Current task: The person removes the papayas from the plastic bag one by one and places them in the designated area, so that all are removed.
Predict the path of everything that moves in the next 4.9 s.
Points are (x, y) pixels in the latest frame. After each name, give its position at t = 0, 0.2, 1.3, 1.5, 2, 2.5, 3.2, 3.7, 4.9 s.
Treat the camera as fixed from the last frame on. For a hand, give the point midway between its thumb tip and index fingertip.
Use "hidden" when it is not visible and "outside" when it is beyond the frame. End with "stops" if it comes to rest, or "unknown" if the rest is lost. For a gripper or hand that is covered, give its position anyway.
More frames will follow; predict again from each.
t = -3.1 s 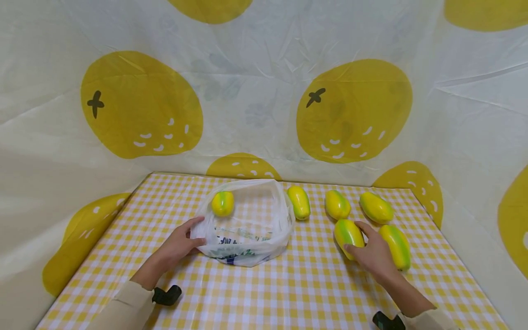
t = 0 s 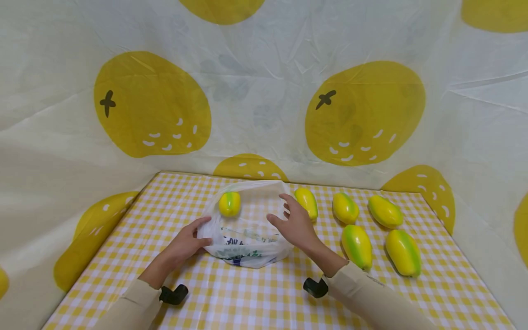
yellow-green papaya: (230, 204) (230, 204) (230, 204) (230, 204) (230, 202) (229, 202) (231, 202) (237, 203) (251, 207)
right hand: (278, 205) (273, 204) (244, 199) (240, 199) (232, 199) (232, 200) (234, 200) (239, 203) (254, 209)

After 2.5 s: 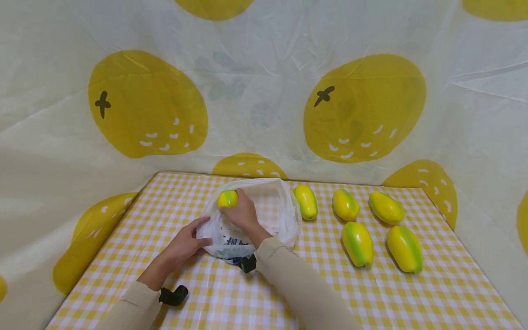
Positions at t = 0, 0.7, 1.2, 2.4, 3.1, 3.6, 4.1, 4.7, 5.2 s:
yellow-green papaya: (228, 202) (229, 201) (235, 203) (250, 207) (264, 210) (276, 213) (289, 215) (299, 217) (307, 219)
right hand: (230, 200) (232, 199) (238, 202) (253, 208) (267, 210) (280, 213) (294, 214) (305, 216) (313, 219)

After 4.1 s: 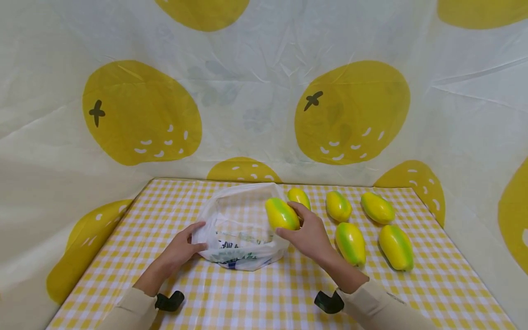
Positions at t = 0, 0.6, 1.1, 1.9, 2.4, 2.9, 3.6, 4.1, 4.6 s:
yellow-green papaya: (282, 216) (292, 218) (300, 220) (311, 223) (317, 227) (315, 233) (312, 238) stops
right hand: (287, 216) (298, 217) (306, 220) (319, 223) (323, 227) (322, 232) (319, 237) (318, 239) (315, 239)

